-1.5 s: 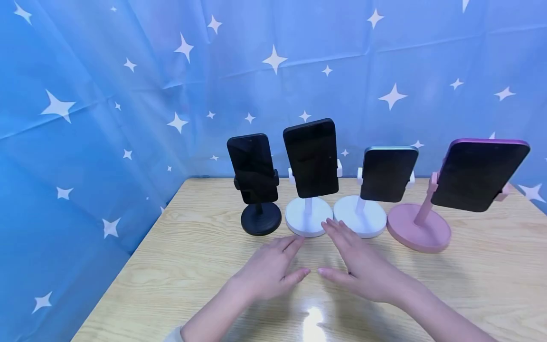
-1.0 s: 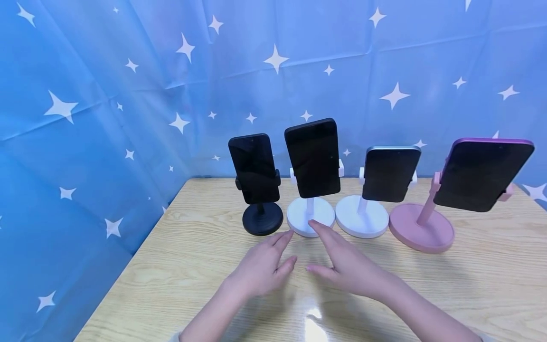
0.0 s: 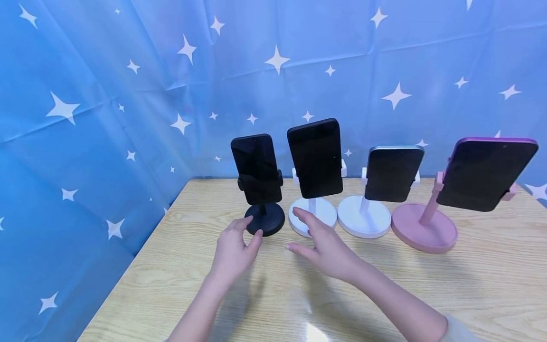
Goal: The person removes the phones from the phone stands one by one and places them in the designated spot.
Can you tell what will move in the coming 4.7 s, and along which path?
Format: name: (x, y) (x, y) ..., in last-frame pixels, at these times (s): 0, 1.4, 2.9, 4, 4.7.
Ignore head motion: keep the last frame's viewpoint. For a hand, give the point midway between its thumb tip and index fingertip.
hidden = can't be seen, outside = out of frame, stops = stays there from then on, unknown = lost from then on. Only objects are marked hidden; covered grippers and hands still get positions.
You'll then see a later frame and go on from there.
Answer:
slim black phone: (257, 169) (257, 169) (256, 169) (257, 175) (262, 185)
left hand: (264, 225) (245, 186) (250, 179) (251, 185) (254, 197)
right hand: (297, 225) (286, 189) (284, 175) (283, 178) (289, 191)

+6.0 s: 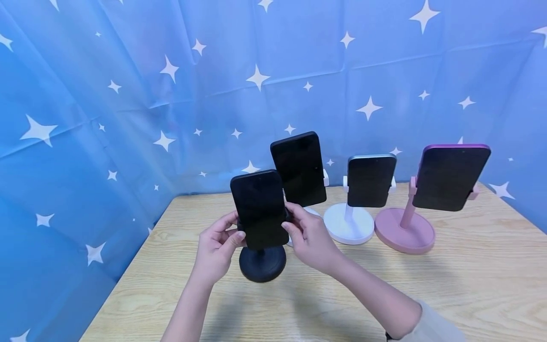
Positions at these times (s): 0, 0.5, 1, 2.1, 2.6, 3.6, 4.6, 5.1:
slim black phone: (260, 209) (276, 214) (302, 220) (349, 230) (351, 236) (351, 239) (348, 237) (346, 234)
black phone stand: (262, 254) (275, 263) (298, 271) (332, 281) (333, 283) (332, 284) (332, 282) (328, 280)
left hand: (252, 224) (265, 232) (291, 235) (331, 245) (332, 250) (332, 254) (337, 239) (344, 251)
right hand: (288, 215) (305, 224) (331, 231) (381, 244) (381, 248) (383, 252) (351, 237) (329, 216)

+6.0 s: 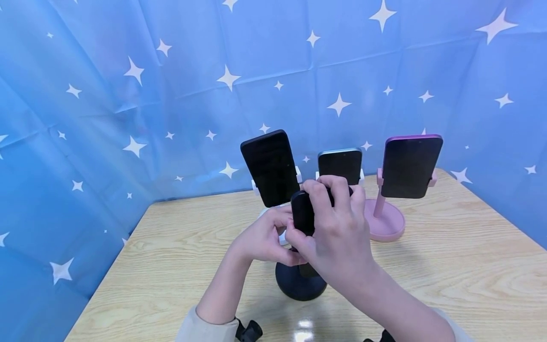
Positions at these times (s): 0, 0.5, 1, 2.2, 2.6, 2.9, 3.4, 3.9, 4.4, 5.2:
slim black phone: (315, 229) (314, 230) (313, 233) hidden (348, 258) (384, 258) (391, 270) (382, 292) (377, 298) (374, 299)
black phone stand: (300, 272) (301, 271) (298, 273) (299, 272) (307, 264) (309, 263) (307, 263) (282, 259) (248, 249) (226, 223)
left hand: (309, 253) (302, 252) (314, 253) (322, 236) (322, 230) (322, 231) (320, 233) (287, 228) (249, 213) (233, 183)

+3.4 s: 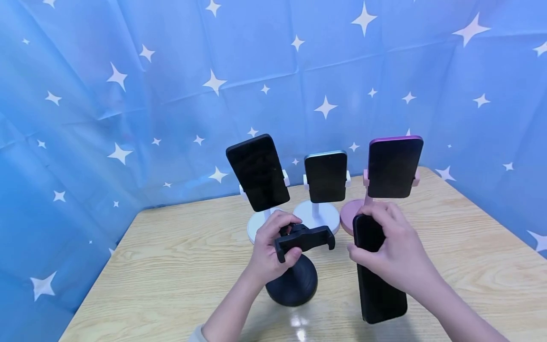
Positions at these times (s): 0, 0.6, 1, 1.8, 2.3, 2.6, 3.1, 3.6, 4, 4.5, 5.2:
slim black phone: (378, 269) (372, 291) (367, 298) (363, 299) (362, 298) stops
black phone stand: (295, 266) (270, 263) (235, 255) (214, 228) (217, 226) stops
left hand: (307, 235) (275, 231) (236, 218) (221, 188) (225, 190) (225, 189) (216, 189) stops
right hand: (361, 232) (350, 253) (343, 264) (341, 269) stops

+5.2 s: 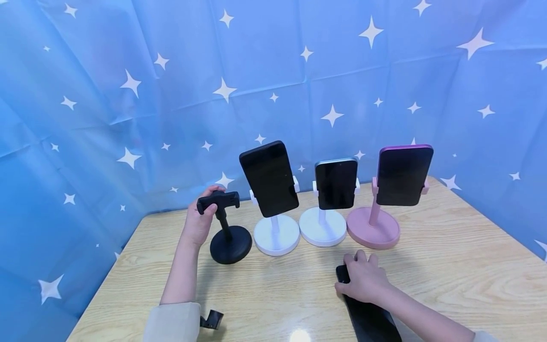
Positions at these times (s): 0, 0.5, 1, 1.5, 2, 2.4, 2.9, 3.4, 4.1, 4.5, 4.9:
large black phone: (269, 179) (269, 179) (269, 179) (269, 179) (269, 179) (269, 179) (268, 178) (272, 182) (273, 188) (272, 195) (278, 200)
white phone stand: (275, 225) (275, 225) (275, 225) (275, 225) (275, 225) (275, 225) (277, 225) (278, 227) (278, 232) (278, 241) (283, 251)
left hand: (225, 196) (224, 193) (222, 203) (235, 218) (260, 207) (263, 194) (263, 193) (265, 196) (265, 202) (264, 209) (266, 215)
right hand: (348, 275) (347, 275) (352, 274) (331, 237) (314, 202) (305, 184) (301, 179) (302, 185) (305, 193) (306, 201) (314, 209)

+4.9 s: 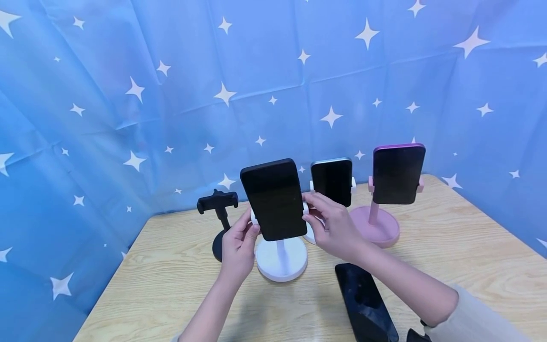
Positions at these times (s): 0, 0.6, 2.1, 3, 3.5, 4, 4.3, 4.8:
large black phone: (275, 199) (292, 208) (289, 227) (287, 225) (279, 223) stops
white phone stand: (281, 249) (292, 260) (294, 274) (292, 274) (287, 277) stops
left hand: (264, 214) (278, 224) (279, 243) (280, 237) (287, 231) stops
right hand: (309, 207) (328, 218) (326, 236) (320, 217) (254, 214) (261, 206) (265, 203) (266, 204)

